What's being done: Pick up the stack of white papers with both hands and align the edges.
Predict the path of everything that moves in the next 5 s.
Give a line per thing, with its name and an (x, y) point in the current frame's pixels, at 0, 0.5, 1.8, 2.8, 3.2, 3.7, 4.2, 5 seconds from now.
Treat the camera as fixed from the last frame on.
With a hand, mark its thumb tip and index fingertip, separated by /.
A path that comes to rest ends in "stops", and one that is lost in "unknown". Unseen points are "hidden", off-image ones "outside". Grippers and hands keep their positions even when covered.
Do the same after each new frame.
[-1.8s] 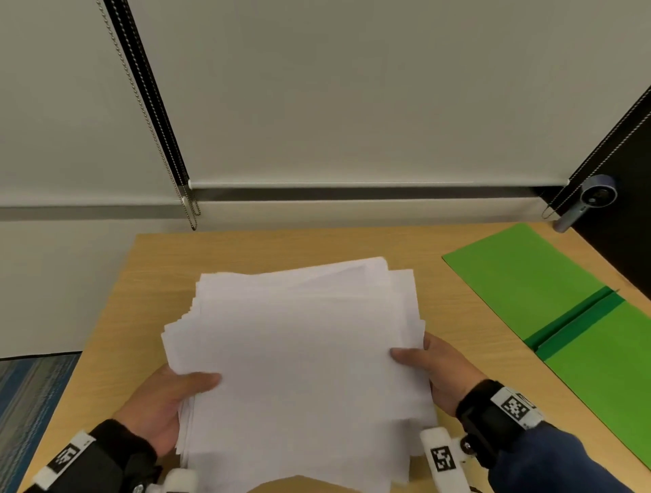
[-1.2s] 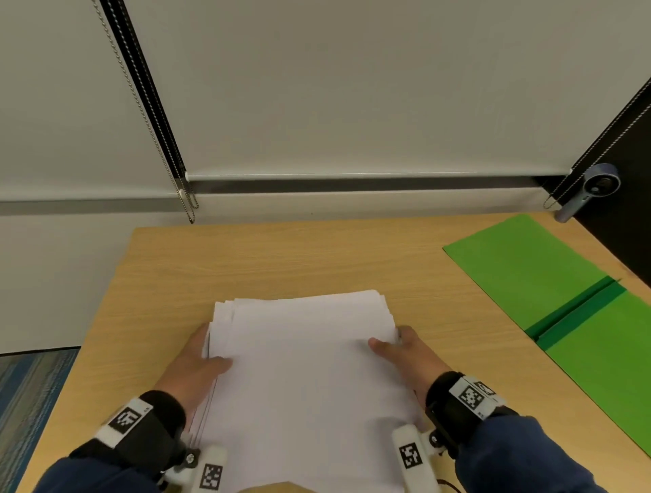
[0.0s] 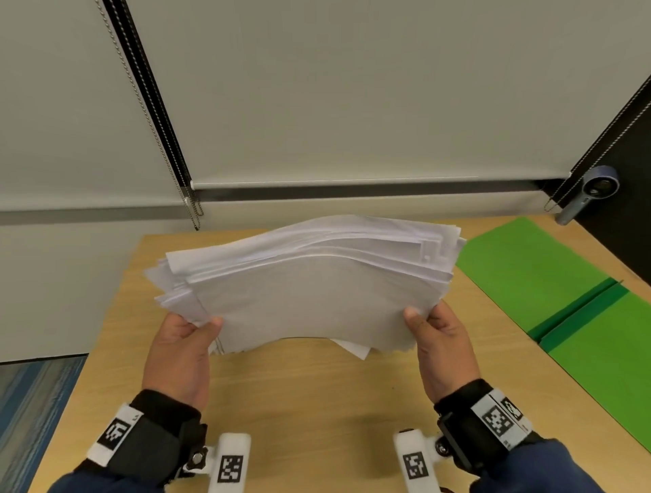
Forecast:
stack of white papers: (310, 286) (307, 286) (304, 293) (307, 312) (306, 281) (314, 286) (311, 293) (310, 296)
left hand: (215, 323)/(211, 296) (217, 313)/(217, 283) (224, 292)/(221, 259) (213, 290)/(221, 273) (216, 300)/(225, 277) (228, 319)/(237, 292) (223, 313)/(230, 285) (227, 312)/(231, 279)
right hand: (408, 311)/(402, 292) (400, 308)/(396, 288) (389, 279)/(386, 258) (391, 298)/(380, 276) (398, 282)/(390, 261) (398, 308)/(394, 276) (391, 299)/(393, 263) (397, 302)/(389, 263)

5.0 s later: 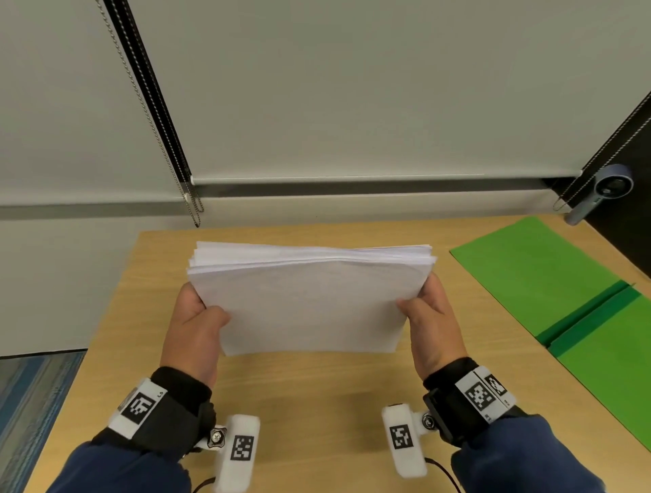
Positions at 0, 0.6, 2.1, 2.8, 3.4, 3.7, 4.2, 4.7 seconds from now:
left hand: (226, 314)/(230, 280) (231, 297)/(220, 263) (221, 282)/(194, 237) (229, 302)/(233, 277) (225, 286)/(218, 237) (223, 286)/(228, 250) (231, 291)/(237, 255) (227, 284)/(235, 260)
right hand: (402, 305)/(395, 264) (402, 279)/(401, 266) (400, 296)/(395, 269) (398, 301)/(392, 274) (403, 286)/(434, 234) (408, 288)/(417, 242) (406, 289)/(412, 247) (419, 276)/(418, 249)

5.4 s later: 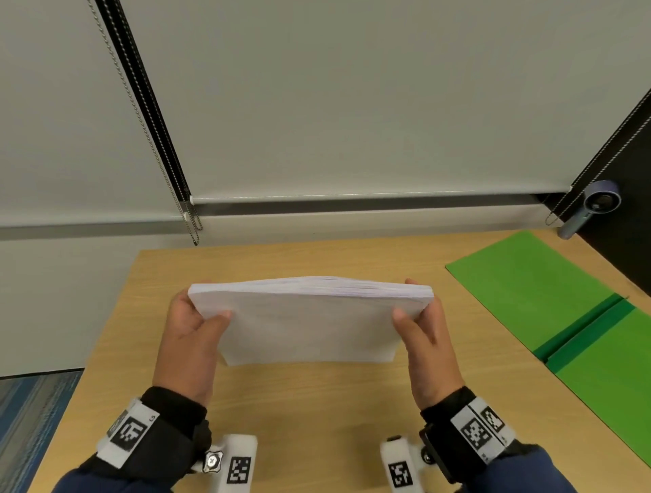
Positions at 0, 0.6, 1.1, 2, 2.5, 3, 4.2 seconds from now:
stack of white papers: (311, 319) (315, 318) (333, 318) (314, 292) (312, 311) (316, 306) (321, 309)
left hand: (226, 313)/(220, 285) (232, 330)/(239, 307) (327, 319)/(332, 276) (243, 302)/(246, 290) (233, 268)/(222, 214) (241, 267)/(247, 235) (242, 272)/(253, 242)
right hand: (398, 305)/(399, 287) (391, 337)/(380, 310) (391, 337)/(377, 312) (392, 293)/(383, 283) (390, 276)/(412, 219) (388, 272)/(404, 230) (401, 256)/(398, 234)

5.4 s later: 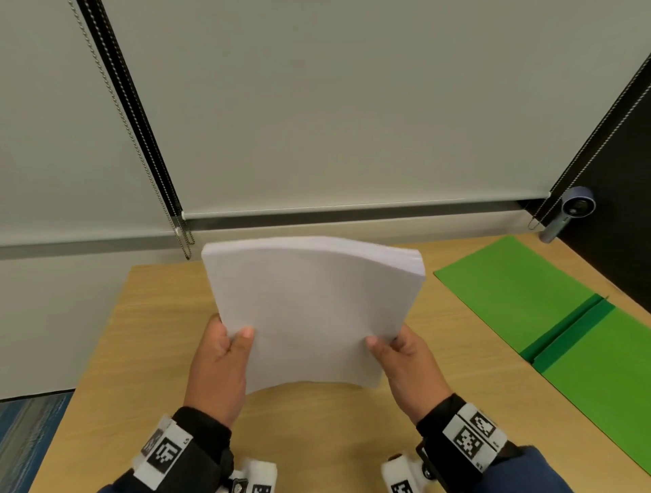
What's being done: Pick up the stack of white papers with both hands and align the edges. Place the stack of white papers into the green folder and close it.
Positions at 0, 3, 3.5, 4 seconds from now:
stack of white papers: (313, 312) hidden (424, 431) (424, 435)
green folder: (566, 332) hidden hidden (340, 443)

